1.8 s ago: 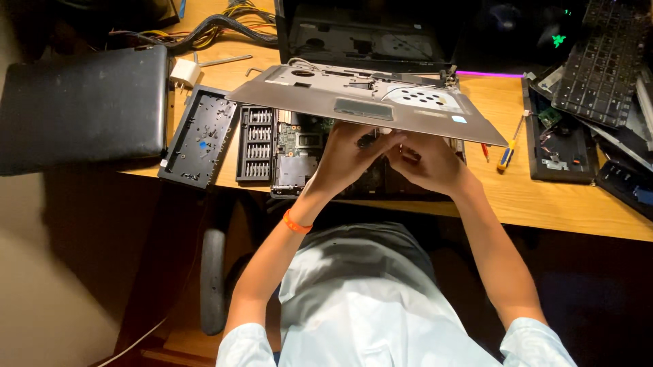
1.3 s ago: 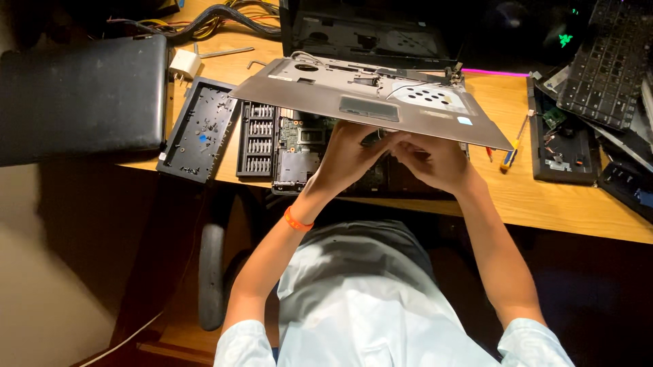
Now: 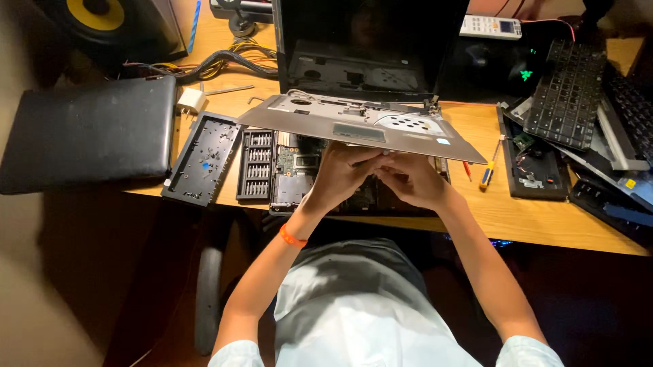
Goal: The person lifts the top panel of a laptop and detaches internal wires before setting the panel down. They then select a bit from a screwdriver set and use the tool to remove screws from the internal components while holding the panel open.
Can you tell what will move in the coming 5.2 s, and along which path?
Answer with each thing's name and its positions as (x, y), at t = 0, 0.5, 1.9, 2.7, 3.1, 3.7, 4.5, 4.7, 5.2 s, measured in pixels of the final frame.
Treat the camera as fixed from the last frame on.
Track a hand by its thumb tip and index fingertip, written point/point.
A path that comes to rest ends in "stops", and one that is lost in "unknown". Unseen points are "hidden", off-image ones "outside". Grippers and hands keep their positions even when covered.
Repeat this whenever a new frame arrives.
silver precision screwdriver: hidden hidden hidden (381, 169) (382, 165) (389, 174) (481, 200) (487, 209) (487, 209)
left hand: (387, 161)/(386, 151) (388, 161)/(384, 148) (391, 164)/(386, 147) (314, 185)/(325, 173) (236, 164)/(198, 141) (254, 142)/(253, 133) (252, 113)/(242, 105) (251, 118)/(241, 111) (258, 120)/(251, 111)
right hand: (378, 174)/(373, 167) (372, 181)/(373, 172) (391, 167)/(400, 151) (391, 163)/(400, 152) (397, 159)/(397, 148) (399, 175)/(404, 158) (504, 170)/(510, 165) (471, 157)/(498, 121) (455, 134)/(450, 120)

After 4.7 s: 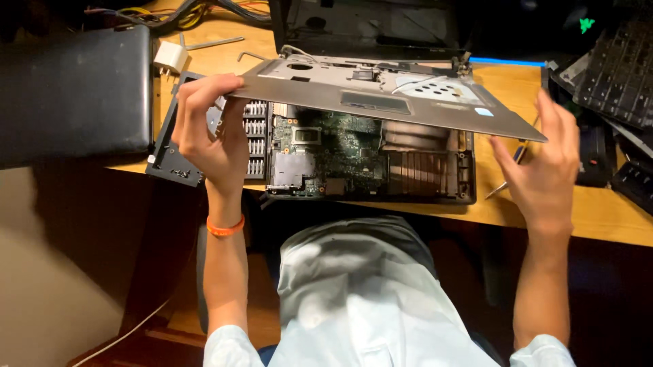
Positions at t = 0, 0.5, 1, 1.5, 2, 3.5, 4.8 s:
silver laptop top panel with touchpad: (375, 91) (371, 97) (373, 96) (383, 96) (395, 48) (390, 29) (383, 73)
yellow and blue screwdriver: (521, 152) (521, 152) (521, 152) (521, 152) (521, 152) (554, 114) (372, 162)
left hand: (243, 86)/(230, 79) (252, 90)/(243, 79) (260, 78)/(270, 74) (284, 92)/(283, 81) (282, 48)/(276, 33) (273, 28)/(265, 10) (286, 61)/(274, 59)
right hand: (497, 135)/(536, 93) (484, 108)/(480, 91) (484, 110)/(482, 91) (490, 104)/(483, 93) (498, 62)/(496, 60) (565, 125)/(561, 115) (368, 172)/(348, 141)

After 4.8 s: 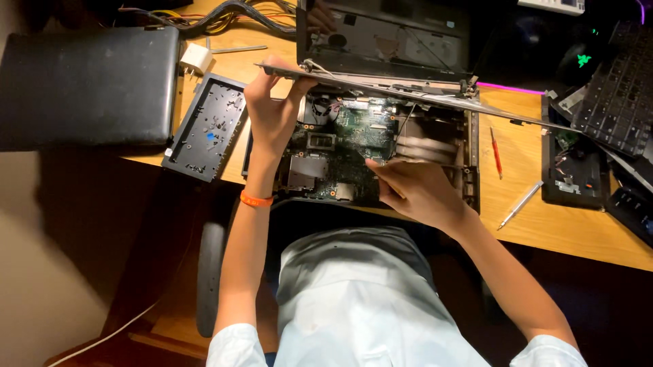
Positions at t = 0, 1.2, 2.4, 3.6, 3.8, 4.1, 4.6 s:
yellow and blue screwdriver: (388, 176) (386, 176) (396, 180) (520, 145) stops
silver precision screwdriver: (521, 204) (521, 204) (521, 204) (521, 204) (521, 204) (528, 208) (430, 202)
right hand: (381, 186)/(366, 155) (382, 179)/(367, 155) (381, 178)/(369, 162) (522, 168)/(550, 135) (546, 193)/(557, 207) (525, 204)/(539, 214) (429, 211)/(424, 198)

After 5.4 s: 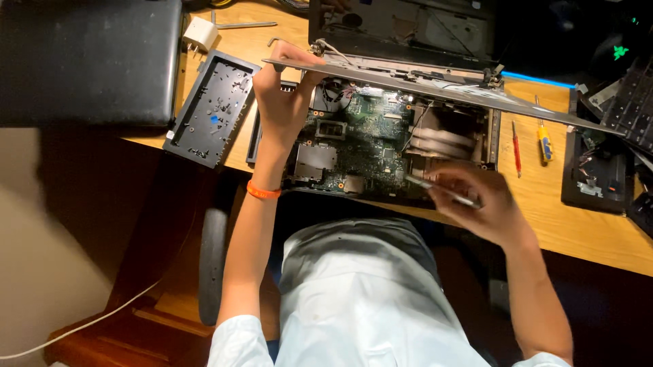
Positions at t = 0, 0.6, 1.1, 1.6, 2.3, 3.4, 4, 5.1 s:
silver laptop top panel with touchpad: (426, 86) (427, 89) (423, 90) (424, 94) (422, 88) (418, 102) (420, 97) (409, 104)
silver precision screwdriver: (444, 191) (461, 172) (451, 145) (470, 135) (485, 140) (481, 163) (490, 150) (474, 157)
left hand: (325, 62)/(311, 63) (326, 64)/(314, 65) (323, 62)/(312, 63) (327, 69)/(315, 63) (325, 48)/(310, 39) (290, 85)/(298, 71) (305, 161)/(304, 150) (400, 160)/(408, 152)
right hand: (433, 194)/(427, 179) (455, 178)/(445, 173) (430, 146)/(429, 145) (456, 126)/(449, 127) (469, 123)/(465, 109) (550, 183)/(481, 122) (486, 141)/(477, 117) (437, 142)/(454, 121)

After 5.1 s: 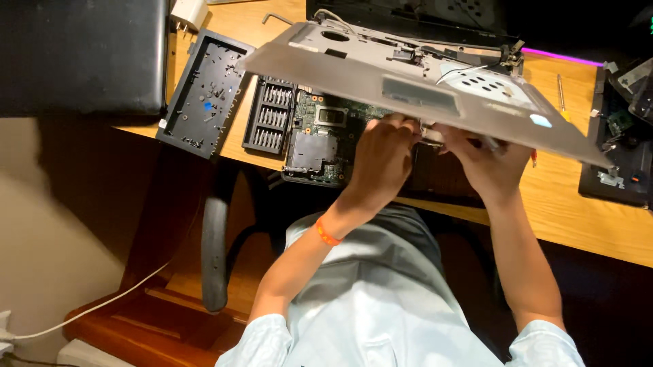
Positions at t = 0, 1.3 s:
silver laptop top panel with touchpad: (418, 84) (403, 99)
right hand: (448, 125)/(468, 102) (431, 140)/(446, 116)

